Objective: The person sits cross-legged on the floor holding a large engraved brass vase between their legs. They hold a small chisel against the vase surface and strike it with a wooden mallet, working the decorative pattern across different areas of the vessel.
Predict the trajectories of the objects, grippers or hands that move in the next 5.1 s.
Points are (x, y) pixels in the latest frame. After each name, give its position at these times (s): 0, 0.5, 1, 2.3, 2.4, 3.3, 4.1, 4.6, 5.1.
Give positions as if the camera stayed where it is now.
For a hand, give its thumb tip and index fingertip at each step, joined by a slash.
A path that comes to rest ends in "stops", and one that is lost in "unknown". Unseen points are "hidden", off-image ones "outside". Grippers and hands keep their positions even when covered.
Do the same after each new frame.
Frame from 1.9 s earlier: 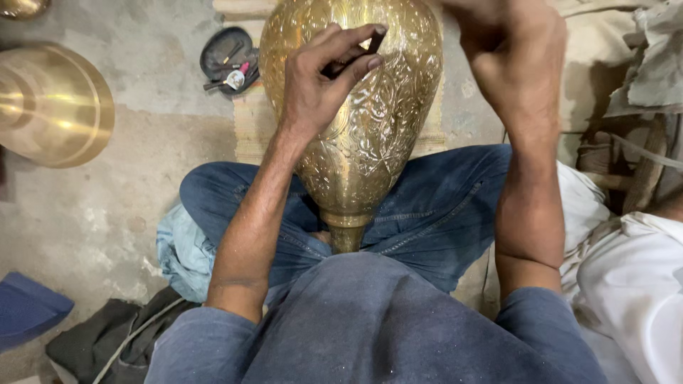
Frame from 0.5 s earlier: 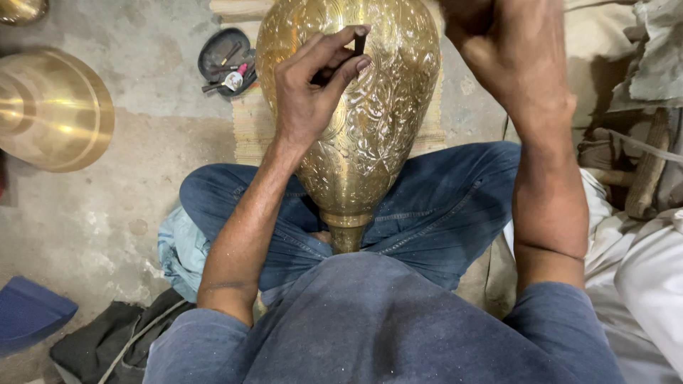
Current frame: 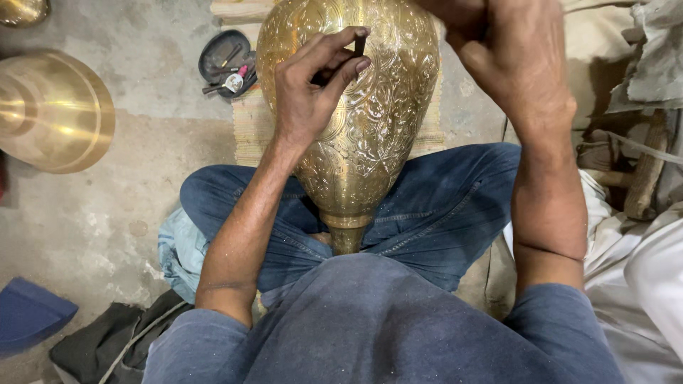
flat wooden mallet: (454, 11) (467, 12) (459, 10) (433, 20) (468, 13) (447, 9) (459, 14) (479, 15) (489, 13)
right hand: (465, 27)/(475, 3) (466, 24)/(470, 11) (461, 21)/(467, 4) (463, 27)/(466, 15) (461, 30)/(461, 18) (462, 29)/(470, 15) (460, 29)/(462, 12) (466, 35)/(462, 19) (455, 18)/(465, 1)

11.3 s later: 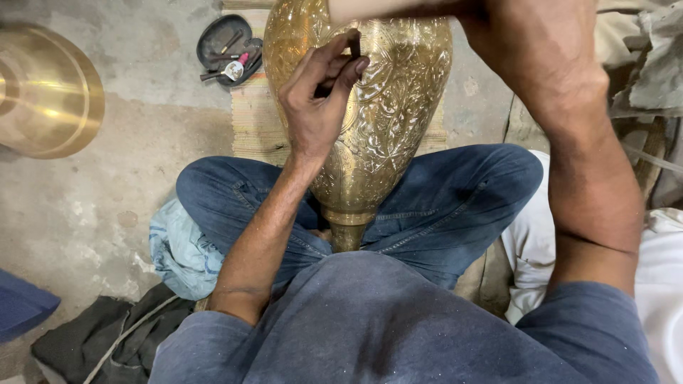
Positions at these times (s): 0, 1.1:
right hand: (469, 12)/(479, 3) (463, 25)/(462, 7)

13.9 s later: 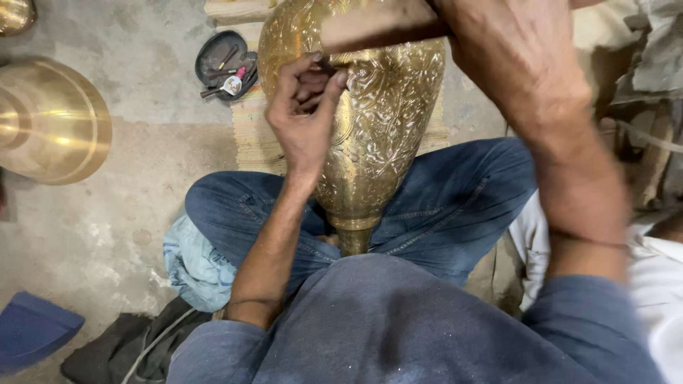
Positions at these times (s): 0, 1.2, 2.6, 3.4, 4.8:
small dark metal chisel: (328, 66) (357, 33) (363, 32) (366, 34) (374, 32)
flat wooden mallet: (411, 21) (443, 73) outside (468, 13) (497, 10)
left hand: (337, 74)/(317, 58) (358, 50)/(360, 15) (360, 53)/(360, 18) (364, 55)/(369, 20) (366, 55)/(374, 22)
right hand: (464, 18)/outside (449, 104)/(461, 59) (469, 0)/outside (461, 29)/(471, 9) (456, 39)/(474, 26)

